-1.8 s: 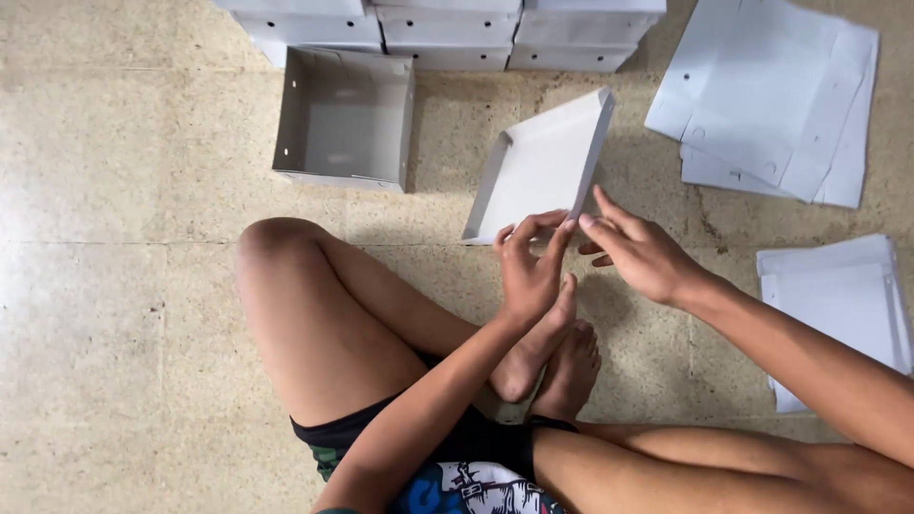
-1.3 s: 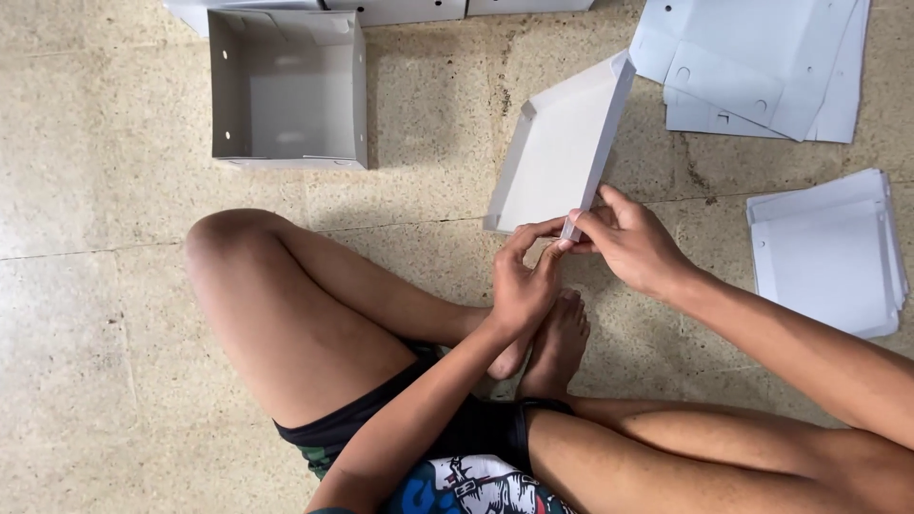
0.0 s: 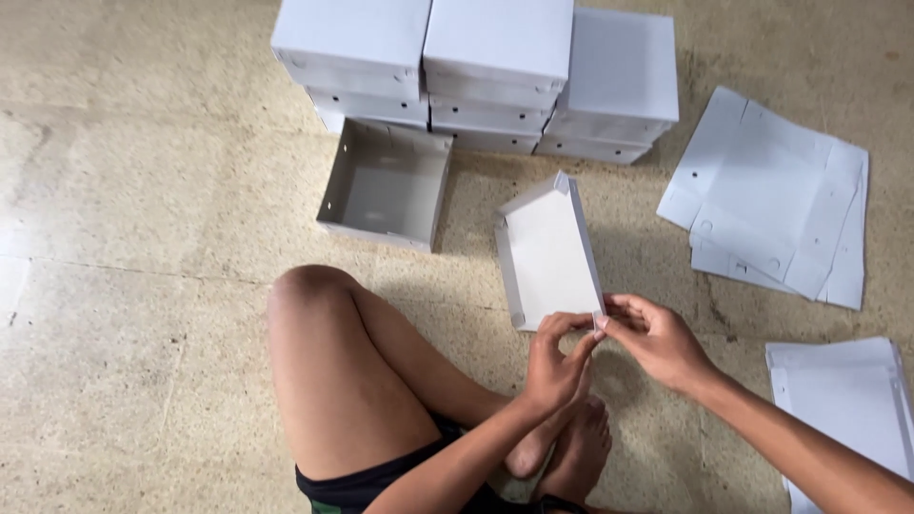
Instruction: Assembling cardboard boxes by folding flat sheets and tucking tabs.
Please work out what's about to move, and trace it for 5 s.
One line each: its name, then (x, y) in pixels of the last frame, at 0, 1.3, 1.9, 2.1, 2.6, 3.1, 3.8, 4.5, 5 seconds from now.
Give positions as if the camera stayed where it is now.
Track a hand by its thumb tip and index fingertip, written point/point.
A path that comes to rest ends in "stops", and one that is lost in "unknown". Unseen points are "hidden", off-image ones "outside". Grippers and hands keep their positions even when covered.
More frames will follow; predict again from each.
right hand: (598, 322)/(605, 305) (597, 331)/(598, 305) (598, 325)/(597, 305) (597, 328)/(598, 305) (596, 332)/(597, 308) (598, 332)/(599, 334) (599, 332)/(603, 335) (596, 329)/(595, 327) (603, 332)/(600, 328)

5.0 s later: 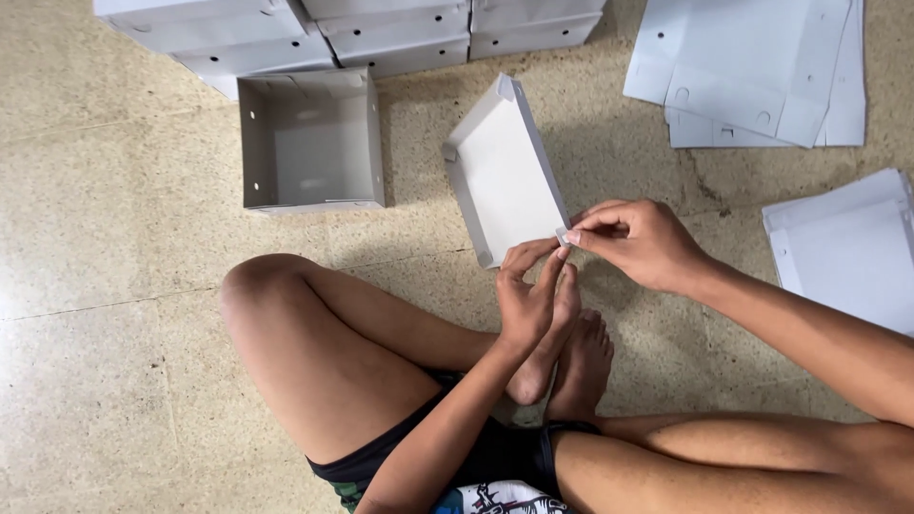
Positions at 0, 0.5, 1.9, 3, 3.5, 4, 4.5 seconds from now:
shallow white cardboard box lid: (504, 176) (505, 171) (488, 179) (520, 188) (557, 219) (521, 184) (487, 216)
left hand: (568, 255)/(562, 241) (564, 249)/(563, 236) (559, 250)/(560, 241) (554, 274)/(557, 270) (556, 331)/(561, 329) (525, 285)/(520, 276) (563, 253)/(572, 244)
right hand: (576, 244)/(574, 238) (578, 242)/(576, 232) (573, 245)/(575, 240) (571, 270)/(571, 224) (584, 229)/(585, 144) (569, 221)/(574, 178) (578, 249)/(559, 213)

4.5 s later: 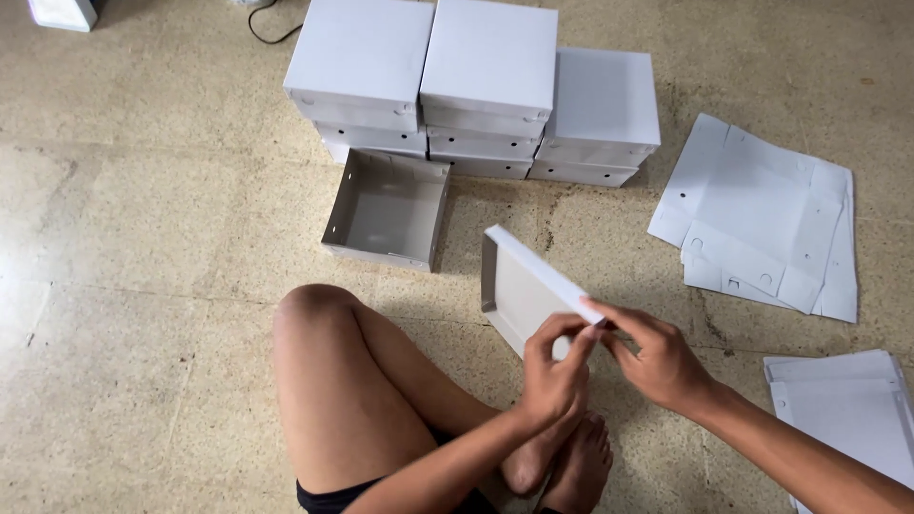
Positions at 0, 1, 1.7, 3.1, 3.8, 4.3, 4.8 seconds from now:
shallow white cardboard box lid: (533, 293) (508, 310) (509, 310) stops
left hand: (593, 333)/(601, 329) (591, 314)/(581, 311) (582, 312)/(579, 309) stops
right hand: (603, 336)/(593, 302) (586, 328)/(574, 288) (587, 318)/(586, 300) (589, 310)/(587, 302) stops

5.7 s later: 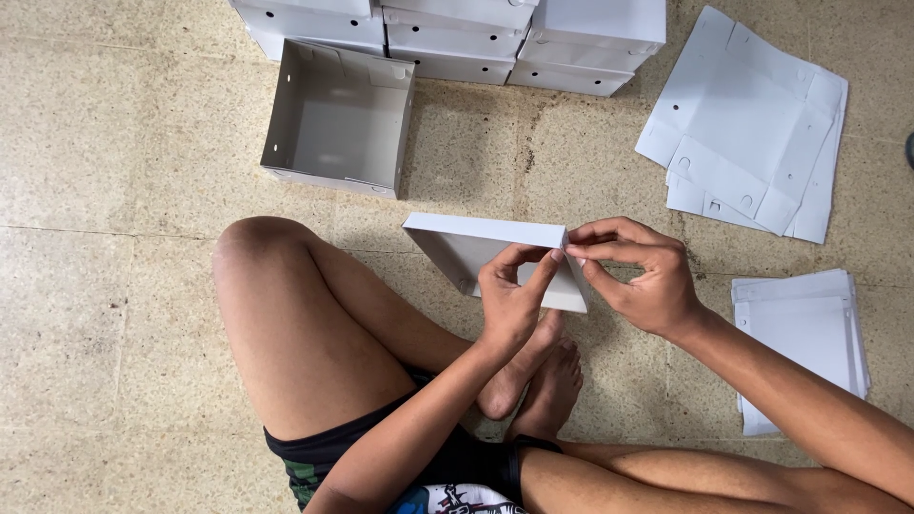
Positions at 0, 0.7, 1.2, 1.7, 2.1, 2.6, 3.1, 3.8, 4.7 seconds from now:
shallow white cardboard box lid: (490, 254) (512, 237) (583, 229) (534, 285) (532, 311) (501, 329) (506, 334) (553, 201) (526, 210)
left hand: (565, 255)/(559, 247) (582, 274)/(575, 254) (591, 344)/(596, 326) (427, 219)/(437, 187) (437, 228)/(443, 200) (439, 233)/(454, 211) (440, 232)/(450, 209) (467, 235)/(459, 198) (559, 292)/(560, 281)
right hand: (581, 258)/(572, 255) (594, 252)/(590, 237) (659, 213)/(665, 181) (606, 235)/(617, 184) (625, 236)/(619, 210) (602, 242)/(591, 234) (596, 235)/(582, 241) (608, 242)/(637, 218) (567, 280)/(573, 250)

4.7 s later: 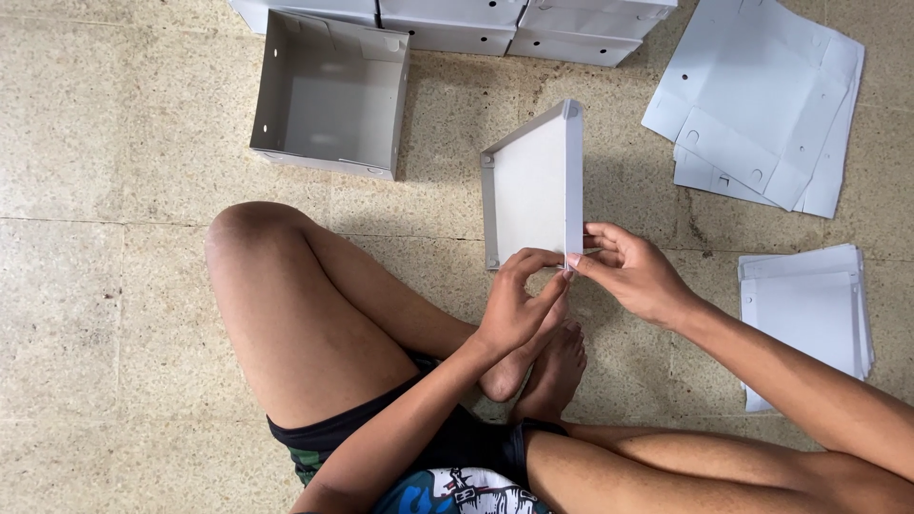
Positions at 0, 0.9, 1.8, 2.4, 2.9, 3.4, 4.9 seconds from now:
shallow white cardboard box lid: (533, 190) (525, 186) (523, 187) (518, 186) (495, 207) (499, 207) (536, 198)
left hand: (567, 277)/(568, 265) (564, 263)/(569, 255) (562, 267)/(567, 260) (560, 268)/(566, 262) (564, 269)/(567, 266) (564, 272)/(565, 270) (554, 285)/(544, 227)
right hand: (576, 264)/(581, 231) (583, 249)/(584, 235) (585, 257)/(582, 257) (581, 266)/(578, 259) (583, 276)/(575, 266) (578, 281)/(577, 240) (589, 254)/(597, 215)

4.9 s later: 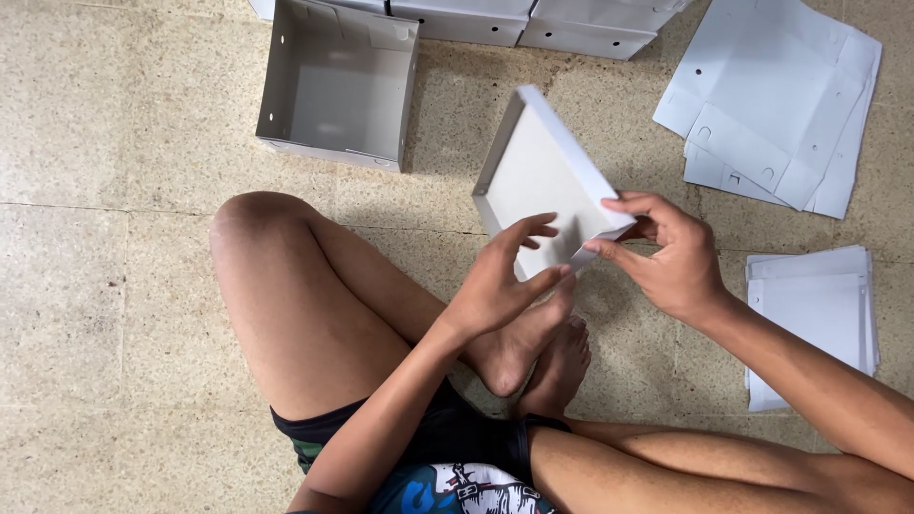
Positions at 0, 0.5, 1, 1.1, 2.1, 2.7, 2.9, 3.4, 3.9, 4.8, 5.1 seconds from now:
shallow white cardboard box lid: (546, 186) (534, 194) (543, 187) (549, 185) (543, 180) (535, 182) (536, 181) (536, 180) (534, 181) (529, 187) (515, 202)
left hand: (562, 275)/(553, 216) (582, 265)/(582, 262) (582, 267)/(582, 262) (578, 266)/(577, 263) (575, 262)/(577, 261) (580, 267)/(577, 264) (579, 265)/(576, 266) (580, 264)/(578, 260) (580, 265)/(578, 254) (572, 262)/(580, 254) (589, 229)/(594, 224)
right hand: (598, 244)/(608, 204) (574, 263)/(577, 221) (575, 264)/(575, 222) (576, 265)/(575, 224) (576, 263)/(577, 216) (578, 263)/(579, 217) (580, 262)/(580, 217) (582, 262)/(581, 217) (581, 262)/(580, 221) (577, 260)/(583, 208) (585, 237)/(607, 183)

